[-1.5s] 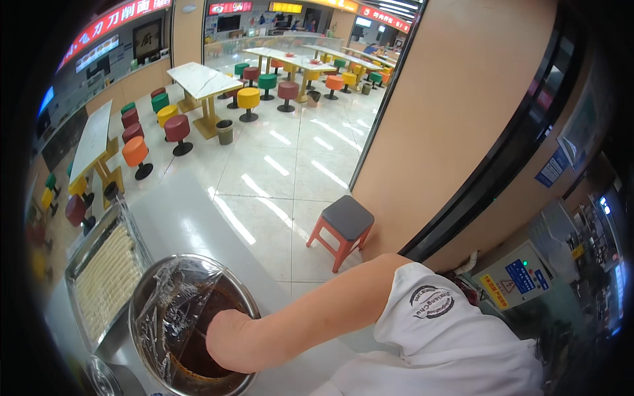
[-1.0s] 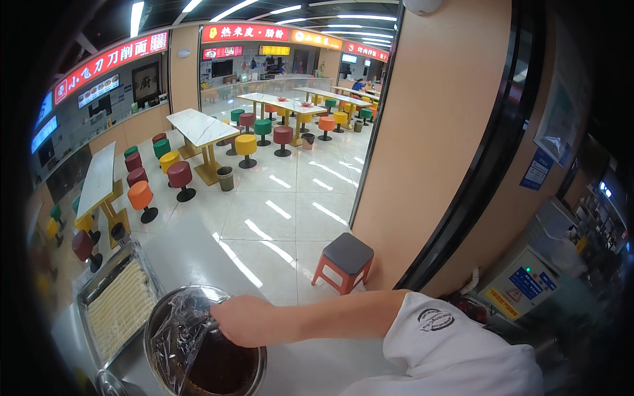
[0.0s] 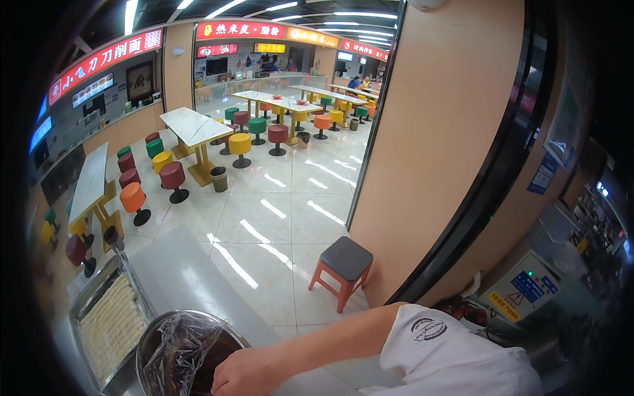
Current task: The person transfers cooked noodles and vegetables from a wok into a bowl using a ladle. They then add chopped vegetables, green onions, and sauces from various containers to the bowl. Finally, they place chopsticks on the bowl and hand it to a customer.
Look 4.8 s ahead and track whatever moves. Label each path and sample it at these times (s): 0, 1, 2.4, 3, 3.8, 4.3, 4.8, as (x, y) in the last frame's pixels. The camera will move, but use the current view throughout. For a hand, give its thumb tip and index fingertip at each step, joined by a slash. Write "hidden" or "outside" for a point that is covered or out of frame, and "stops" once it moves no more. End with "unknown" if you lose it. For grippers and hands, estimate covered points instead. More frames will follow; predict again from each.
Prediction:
large steel bowl of chili sauce: (194, 364) (204, 373) (169, 383) stops
clear plastic wrap: (176, 351) (178, 356) (145, 363) stops
long-handled metal sauce ladle: hidden (236, 394) (203, 376) outside (195, 383) (184, 364) outside
right hand: outside (272, 378)/(255, 381) (215, 351)/(209, 344) outside (218, 355)/(214, 352) (207, 359)/(195, 363) (227, 382)/(214, 383)

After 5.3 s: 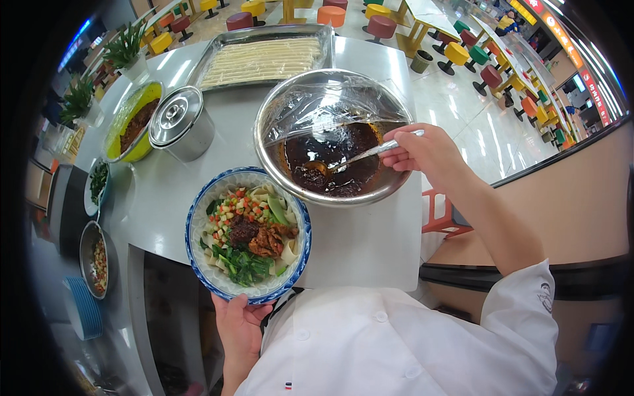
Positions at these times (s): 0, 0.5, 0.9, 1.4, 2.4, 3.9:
long-handled metal sauce ladle: (359, 156) (350, 141) (359, 154) (369, 140) (287, 218) hidden
left hand: (241, 297)/(224, 271) (242, 297)/(226, 271) (243, 297)/(225, 269) (247, 294)/(228, 267) (250, 289)/(240, 267) outside
right hand: (398, 133)/(389, 139) (387, 125)/(378, 128) (402, 131)/(392, 134) (441, 115)/(424, 117) (349, 243)/(339, 228) (276, 394)/(261, 369)

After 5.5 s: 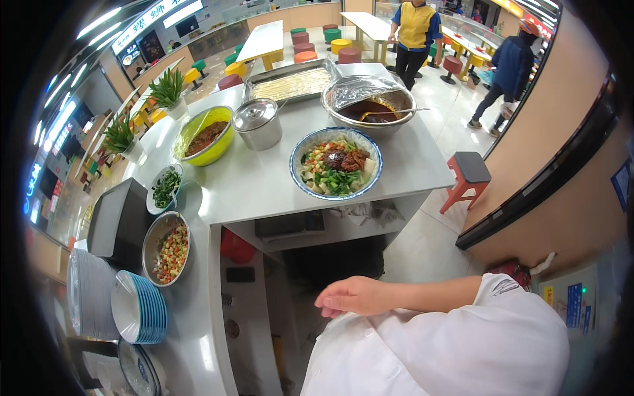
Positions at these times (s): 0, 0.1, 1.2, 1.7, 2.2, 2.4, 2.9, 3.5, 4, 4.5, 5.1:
blue-rimmed bowl of noodles: (336, 163) (336, 163) (341, 183) (319, 208) (378, 109) (386, 86) (384, 86) (388, 56) stops
pair of disposable chopsticks: hidden hidden (299, 183) (288, 195) (382, 80) (401, 55) (396, 52) (394, 18) hidden hidden hidden
small white bowl: (102, 373) (102, 373) (102, 373) (102, 373) (102, 373) (102, 373) (102, 373) (102, 373) (102, 373) (102, 380) outside
right hand: (319, 306)/(315, 313) (325, 292)/(317, 304) (365, 194)/(358, 203) (372, 177)/(374, 174) (460, 73)/(443, 77) (460, 55)/(448, 59) (445, 51)/(433, 57) (441, 45)/(439, 42) (367, 235)/(341, 232) (284, 351)/(280, 342) outside

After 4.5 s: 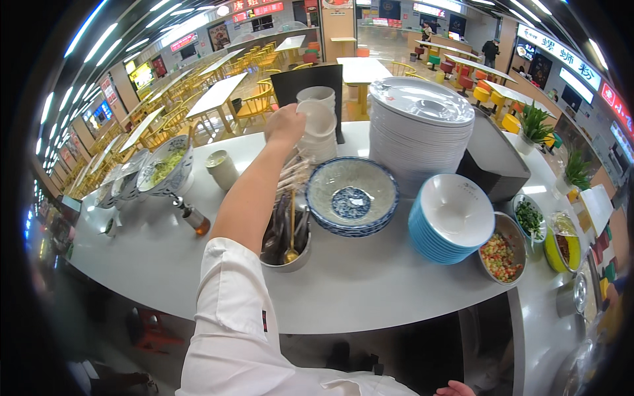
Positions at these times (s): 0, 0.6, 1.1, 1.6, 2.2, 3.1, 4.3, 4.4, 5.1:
small white bowl: (316, 118) outside hidden hidden hidden hidden hidden hidden hidden
dark brown serving tray: (492, 148) (492, 148) (492, 148) (492, 148) (492, 148) (492, 148) (498, 142) (507, 131) hidden
left hand: (299, 114)/(300, 110) outside unknown
right hand: (459, 395)/(451, 382) (210, 383)/(206, 374) unknown

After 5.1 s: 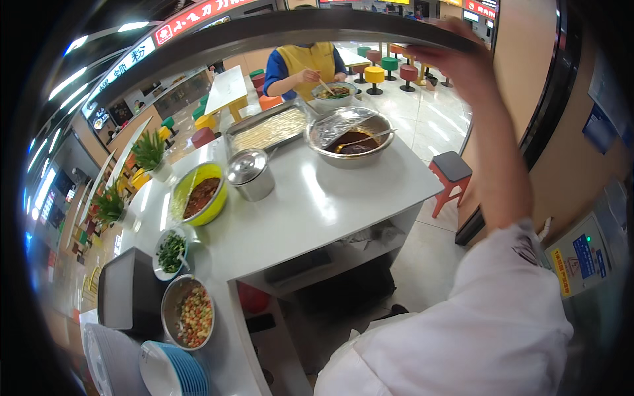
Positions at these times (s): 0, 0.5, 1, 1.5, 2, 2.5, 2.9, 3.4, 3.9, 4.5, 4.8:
large steel bowl of chili sauce: (350, 136) (350, 136) (346, 143) (322, 160) stops
clear plastic wrap: (339, 124) (339, 124) (339, 127) (318, 140) (324, 136) stops
long-handled metal sauce ladle: (364, 140) (364, 140) (362, 145) (337, 163) stops
dark brown serving tray: (287, 35) (463, 99) (432, 119) (398, 133) (384, 129) (377, 133) (374, 138) (372, 137) (368, 141) (355, 150) (359, 145)
left hand: outside (326, 183)/(335, 182) (304, 172)/(321, 169) (268, 197)/(289, 194) (288, 219)/(299, 217) (321, 231)/(322, 231) (320, 232)/(323, 232) (317, 233)/(321, 233) (320, 232)/(323, 233) stops
right hand: (427, 37)/(424, 26) (527, 123)/(529, 129) (478, 131)/(481, 134) (445, 141)/(446, 141) (430, 126)/(420, 124) (415, 116)/(406, 112) (413, 119)/(409, 118) (407, 114)/(404, 115) (406, 109)/(402, 113) (399, 103)/(387, 103) (400, 111)/(391, 113)

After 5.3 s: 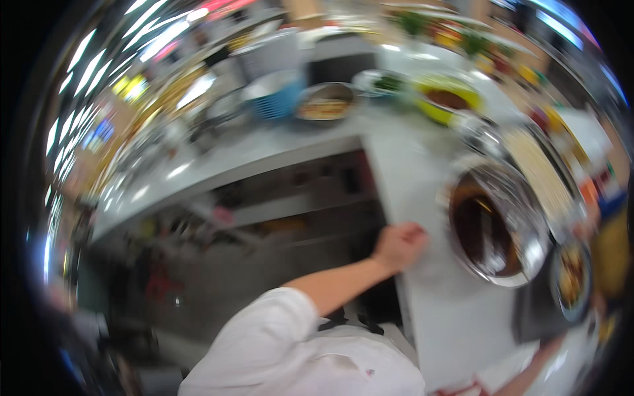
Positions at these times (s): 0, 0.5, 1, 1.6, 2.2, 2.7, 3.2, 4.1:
left hand: (419, 237)/(421, 237) (310, 267)/(314, 265) (208, 288)/(213, 286) (180, 270)/(184, 269) (155, 271)/(158, 272) (162, 319)/(165, 320) (161, 310)/(166, 312) (164, 311)/(171, 313)
right hand: (558, 332)/(561, 328) (490, 324)/(492, 286) (193, 246)/(193, 243) (188, 219)/(186, 218) (152, 227)/(156, 230) (131, 276)/(132, 281) (130, 286)/(134, 290) (132, 295)/(136, 298)

